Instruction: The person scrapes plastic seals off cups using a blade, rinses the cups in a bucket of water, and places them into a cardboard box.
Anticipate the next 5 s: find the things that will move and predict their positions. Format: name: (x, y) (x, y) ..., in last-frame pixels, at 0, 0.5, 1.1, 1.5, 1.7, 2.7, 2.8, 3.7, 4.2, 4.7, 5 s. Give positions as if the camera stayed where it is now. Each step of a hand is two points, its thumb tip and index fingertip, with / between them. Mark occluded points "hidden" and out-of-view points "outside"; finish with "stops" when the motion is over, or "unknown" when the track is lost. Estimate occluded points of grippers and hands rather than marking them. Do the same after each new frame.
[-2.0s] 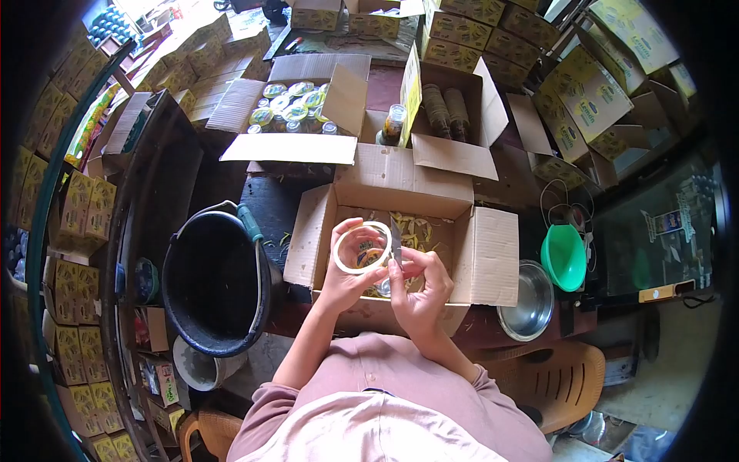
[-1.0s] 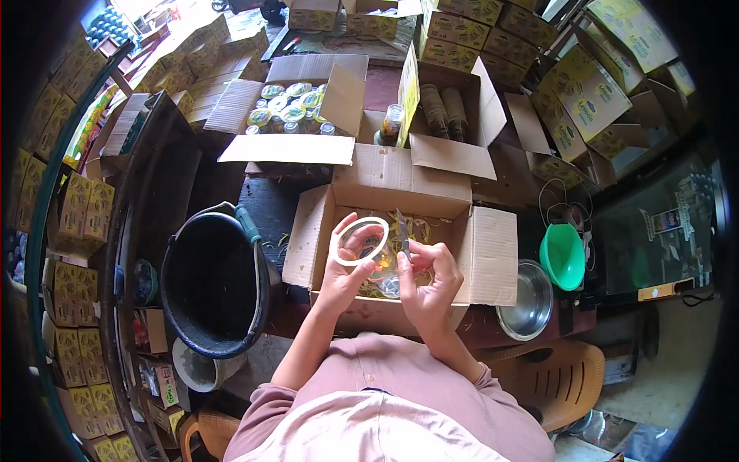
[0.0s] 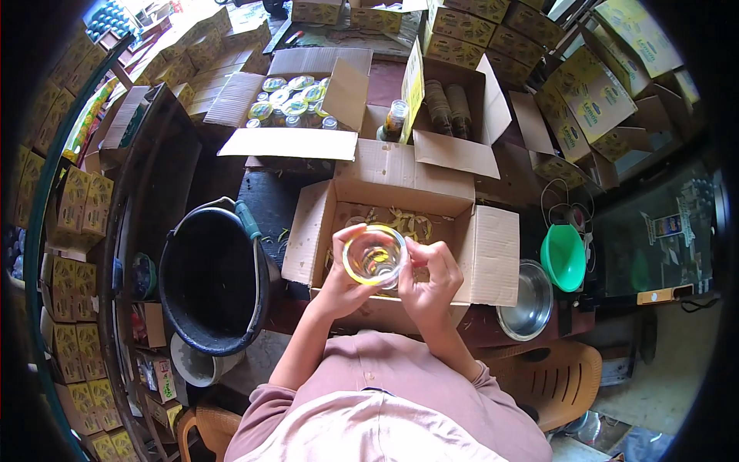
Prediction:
clear plastic cup with yellow-edged rim: (376, 259) (376, 256) (375, 261) (377, 264) (377, 266) (382, 274) (377, 271) (367, 264) (376, 275) (365, 265) (366, 267)
flat metal blade: (405, 246) (409, 249) (412, 244) (410, 251) (407, 250) (407, 246) (413, 247) (397, 260) (398, 247) (399, 256) (395, 260)
left hand: (393, 281)/(367, 225) (393, 281)/(365, 223) (391, 286)/(368, 228) (390, 288)/(370, 231) (387, 291)/(368, 232) (390, 304)/(379, 237) (387, 300)/(373, 231) (379, 299)/(365, 227) (384, 313)/(378, 238) (365, 295)/(363, 226) (369, 300)/(364, 228)
right hand: (405, 257)/(407, 243) (408, 265)/(415, 257) (411, 258)/(416, 250) (410, 265)/(415, 258) (410, 264)/(412, 253) (411, 263)/(415, 253) (412, 262)/(418, 252) (399, 273)/(404, 266) (404, 267)/(409, 258) (399, 276)/(406, 266) (395, 277)/(402, 269)

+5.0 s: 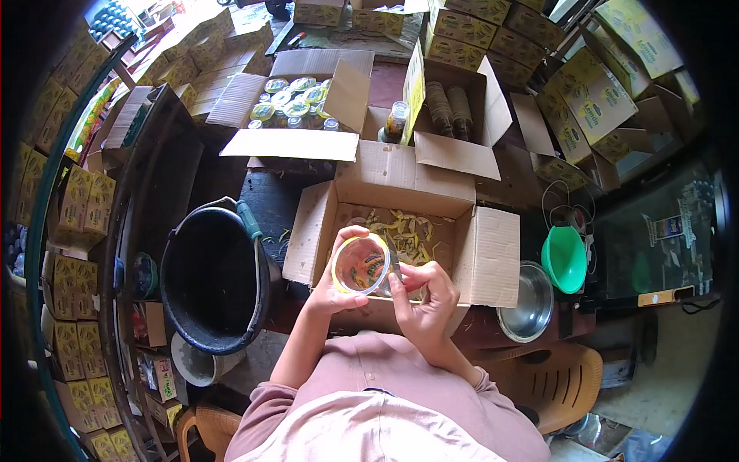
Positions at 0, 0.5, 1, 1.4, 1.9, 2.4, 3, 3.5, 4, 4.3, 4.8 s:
flat metal blade: (394, 260) (405, 252) (401, 255) (398, 259) (403, 264) (406, 259) (399, 254) (406, 259) (404, 248) (409, 254) (411, 240)
left hand: (368, 300)/(363, 228) (376, 310)/(374, 236) (378, 296)/(364, 243) (380, 284)/(373, 236) (391, 295)/(376, 245) (383, 287)/(372, 237) (391, 295)/(375, 243) (394, 293)/(377, 241) (393, 295)/(382, 242) (393, 290)/(385, 244) (390, 297)/(381, 243)
right hand: (394, 276)/(401, 269) (405, 269)/(412, 263) (401, 274)/(407, 266) (398, 275)/(405, 270) (404, 267)/(407, 266) (407, 269)/(414, 264) (402, 264)/(408, 265) (403, 267)/(409, 264) (407, 262)/(413, 263) (406, 266)/(414, 265) (411, 259)/(417, 251)

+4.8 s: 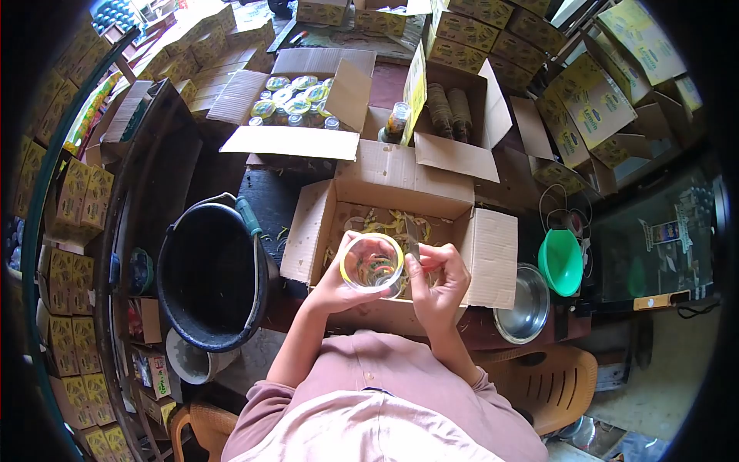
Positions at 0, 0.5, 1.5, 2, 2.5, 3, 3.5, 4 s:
clear plastic cup with yellow-edged rim: (374, 266) (353, 257) (342, 245) (220, 272) (216, 282) (214, 283) (196, 259) (358, 95)
flat metal blade: (412, 239) (424, 243) (421, 244) (441, 263) (431, 271) (428, 273) (431, 277) (435, 273)
left hand: (390, 296)/(382, 242) (341, 249)/(350, 221) (346, 254)/(332, 216) (190, 294)/(201, 267) (198, 301)/(205, 275) (199, 295)/(205, 270) (189, 270)/(198, 251) (372, 107)/(354, 86)
right hand: (411, 258)/(418, 250) (432, 255)/(427, 235) (419, 263)/(432, 245) (438, 275)/(451, 258) (431, 278)/(436, 266) (428, 281)/(434, 268) (433, 285)/(438, 272) (436, 282)/(442, 269)

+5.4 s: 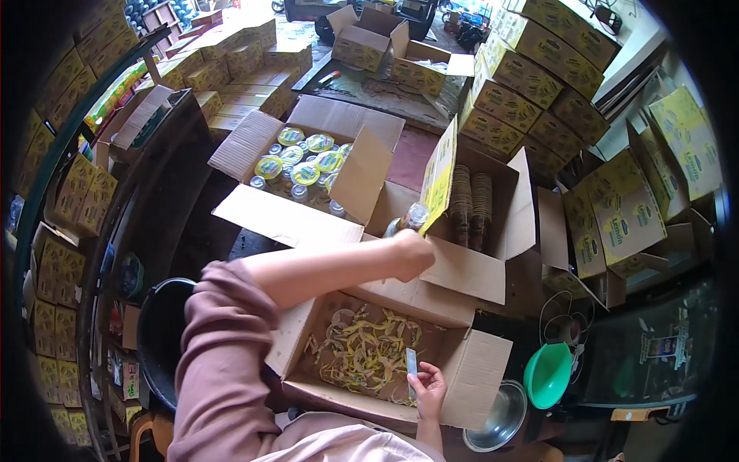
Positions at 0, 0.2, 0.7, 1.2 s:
sealed plastic drink cup: (336, 208) (336, 208) (331, 202) (324, 194)
left hand: (404, 270)/(406, 267) (302, 231)/(302, 228) (345, 216)/(336, 200) (327, 178)/(305, 185)

